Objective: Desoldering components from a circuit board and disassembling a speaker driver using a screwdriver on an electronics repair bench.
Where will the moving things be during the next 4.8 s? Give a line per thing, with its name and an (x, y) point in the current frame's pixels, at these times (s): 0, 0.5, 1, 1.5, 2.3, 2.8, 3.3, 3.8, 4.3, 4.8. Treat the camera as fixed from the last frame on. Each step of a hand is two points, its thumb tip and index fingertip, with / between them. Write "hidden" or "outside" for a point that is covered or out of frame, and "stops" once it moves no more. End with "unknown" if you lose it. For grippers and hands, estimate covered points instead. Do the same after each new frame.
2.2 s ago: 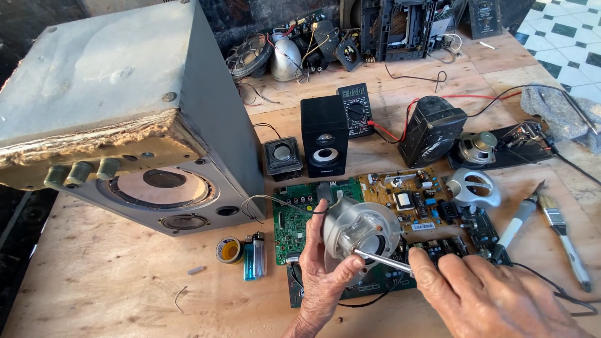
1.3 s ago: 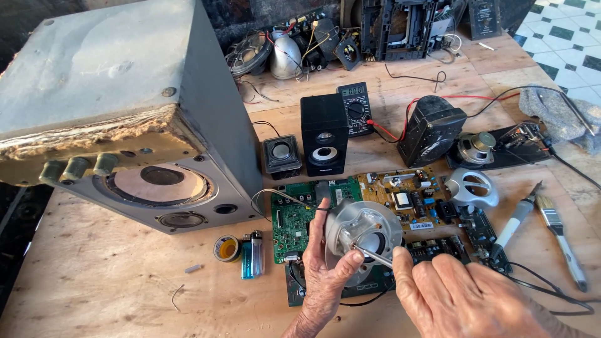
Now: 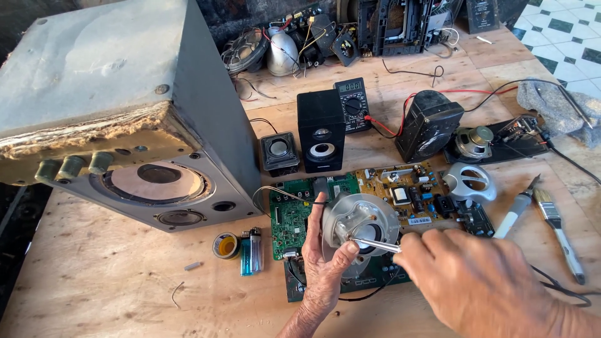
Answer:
small silver speaker with clear plastic flange: (359, 228) (367, 225) (373, 221) (373, 219) (374, 223) (374, 225) (374, 224) (375, 227) (380, 232) (378, 232)
clear-handled screwdriver: (385, 246) (399, 244) (399, 244) (394, 242) (408, 246) (406, 248) (404, 245) (397, 244) (424, 223) (423, 226)
left hand: (352, 244)/(323, 195) (363, 242)/(332, 191) (364, 234)/(338, 186) (368, 238)/(337, 187) (370, 239)/(341, 191) (370, 239)/(341, 190) (367, 237)/(340, 191) (363, 237)/(342, 193) (362, 238)/(349, 192) (358, 232)/(349, 194)
right hand: (400, 258)/(423, 257) (413, 263)/(433, 242) (414, 262)/(423, 242) (419, 261)/(413, 250) (416, 252)/(438, 237) (419, 259)/(443, 250) (421, 254)/(439, 247) (426, 256)/(419, 241) (427, 243)/(432, 218) (439, 241)/(422, 219)

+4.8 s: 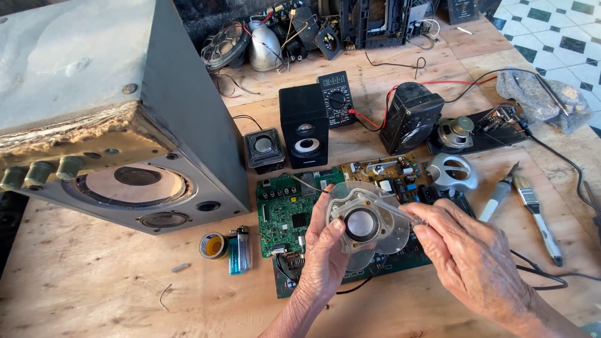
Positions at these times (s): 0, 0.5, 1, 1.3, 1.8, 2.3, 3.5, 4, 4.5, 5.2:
small silver speaker with clear plastic flange: (362, 223) (363, 222) (358, 221) (359, 220) (359, 219) (356, 216) (351, 214) (357, 220) (360, 222) (367, 228)
clear-handled screwdriver: (404, 214) (390, 214) (416, 224) (413, 223) (412, 222) (412, 223) (407, 211) (403, 212) (403, 213) (396, 213)
left hand: (341, 223)/(332, 186) (343, 223)/(337, 189) (339, 223)/(324, 185) (343, 224)/(322, 185) (349, 226)/(323, 184) (360, 231)/(325, 186) (358, 227)/(319, 187) (351, 226)/(321, 190) (348, 224)/(323, 191) (349, 223)/(339, 198)
right hand: (419, 228)/(403, 207) (405, 226)/(384, 205) (434, 243)/(422, 216) (431, 240)/(418, 217) (430, 240)/(417, 217) (440, 246)/(423, 218) (424, 221)/(447, 222) (411, 225)/(447, 228) (416, 223)/(444, 223) (416, 213)/(406, 207)

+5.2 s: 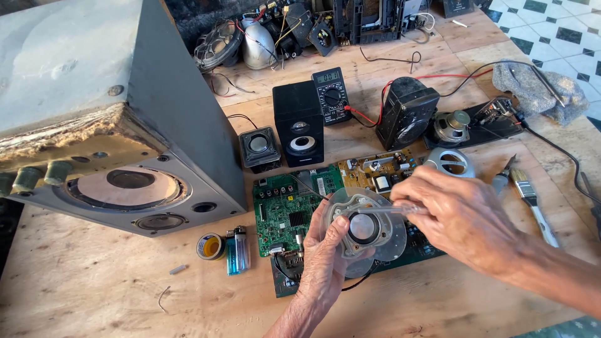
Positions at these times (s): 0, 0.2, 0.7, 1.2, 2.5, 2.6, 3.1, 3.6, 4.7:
small silver speaker with clear plastic flange: (362, 225) (361, 226) (360, 225) (358, 219) (355, 227) (347, 231) (324, 240) (357, 256) (360, 268)
clear-handled screwdriver: (390, 209) (371, 206) (357, 196) (358, 188) (390, 182) (414, 197) (400, 266) (387, 235) (350, 239)
left hand: (343, 220)/(334, 196) (343, 220)/(335, 196) (344, 220)/(330, 198) (354, 217)/(322, 194) (342, 219)/(324, 197) (330, 230)/(315, 202) (308, 239)/(292, 208) (337, 249)/(329, 220) (339, 249)/(341, 226)
right hand: (409, 208)/(399, 203) (373, 212)/(381, 204) (368, 203)/(379, 195) (370, 195)/(396, 201) (394, 195)/(401, 195) (416, 217)/(418, 221) (404, 278)/(405, 271) (377, 248)/(370, 234) (357, 245)/(360, 251)

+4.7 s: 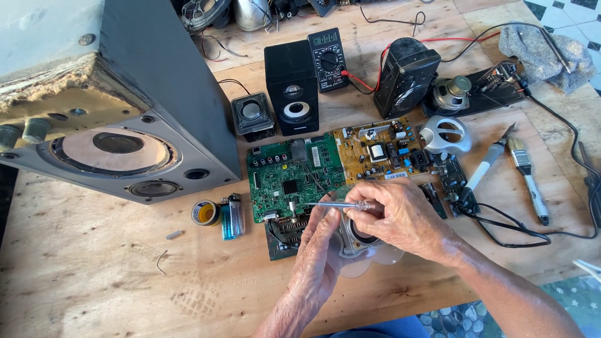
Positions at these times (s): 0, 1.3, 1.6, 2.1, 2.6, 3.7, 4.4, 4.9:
small silver speaker with clear plastic flange: (355, 233) (328, 205) (336, 208) (349, 214) (342, 213) (332, 205) (330, 199) (315, 195)
clear-handled screwdriver: (346, 205) (431, 213) (431, 222) (381, 244) (381, 249) (372, 244) (378, 233) (366, 205)
left hand: (334, 214)/(338, 193) (297, 204)/(306, 179) (312, 214)/(314, 180) (326, 220)/(315, 185) (325, 222)/(303, 186) (341, 220)/(296, 183) (336, 211)/(290, 183) (327, 207)/(276, 189)
right hand: (353, 210)/(356, 216) (435, 241)/(439, 225) (458, 248)/(449, 222) (420, 268)/(397, 233) (417, 267)/(394, 237) (418, 258)/(390, 236) (408, 234)/(399, 226) (361, 219)/(362, 222)

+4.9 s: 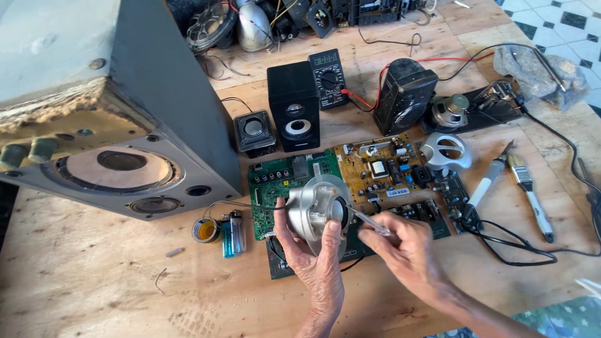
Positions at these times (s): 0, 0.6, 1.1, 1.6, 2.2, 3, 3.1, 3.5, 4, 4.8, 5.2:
small silver speaker with clear plastic flange: (319, 210) (316, 211) (309, 211) (322, 211) (316, 210) (330, 213) (326, 214) (324, 223) (320, 220) stops
clear-handled screwdriver: (370, 222) (352, 230) (347, 229) (337, 257) (346, 232) (389, 237) (394, 243) (369, 254) (368, 258) (377, 261) (379, 256)
left hand: (332, 223)/(280, 204) (336, 222)/(280, 206) (331, 222)/(275, 208) (329, 220)/(282, 202) (335, 223)/(281, 206) (318, 228)/(305, 194) (318, 236)/(301, 196) (322, 254)/(295, 196) (325, 251)/(281, 197) (338, 256)/(269, 212) (340, 255)/(273, 211)
right hand: (365, 236)/(365, 238) (343, 233)/(352, 231) (341, 233)/(349, 232) (348, 236)/(350, 234) (354, 237)/(350, 231) (411, 249)/(403, 238) (418, 251)/(408, 234) (403, 259)/(390, 238) (402, 263)/(386, 245) (406, 262)/(409, 255) (401, 264)/(407, 248)

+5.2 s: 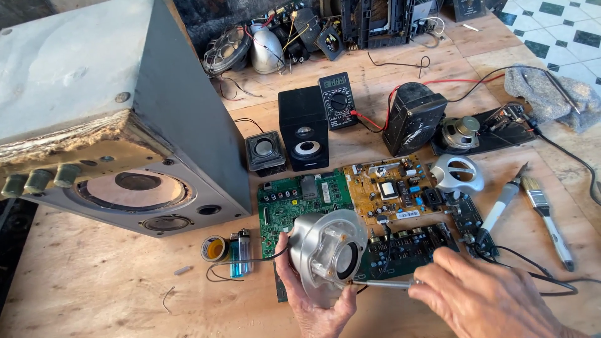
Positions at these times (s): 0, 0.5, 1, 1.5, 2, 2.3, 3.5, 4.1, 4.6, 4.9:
small silver speaker with clear plastic flange: (329, 252) (327, 251) (333, 251) (335, 253) (341, 251) (340, 250) (320, 241) (321, 246) stops
clear-handled screwdriver: (391, 284) (387, 283) (388, 281) (394, 285) (385, 289) (387, 254) (341, 270) (367, 259) (378, 281) (376, 279)
left hand: (350, 285)/(282, 237) (351, 284)/(283, 237) (354, 286)/(287, 233) (358, 287)/(291, 236) (360, 289)/(294, 233) (343, 284)/(292, 229) (326, 265)/(273, 247) (315, 271)/(273, 240) (333, 278)/(277, 236) (331, 278)/(273, 242)
right hand: (414, 293)/(420, 277) (427, 292)/(416, 278) outside/(410, 270) (416, 304)/(437, 300) (412, 292)/(412, 281) (396, 272)/(403, 271) (351, 270)/(352, 266) (387, 274)/(371, 258) (403, 293)/(389, 272) (399, 292)/(389, 270)

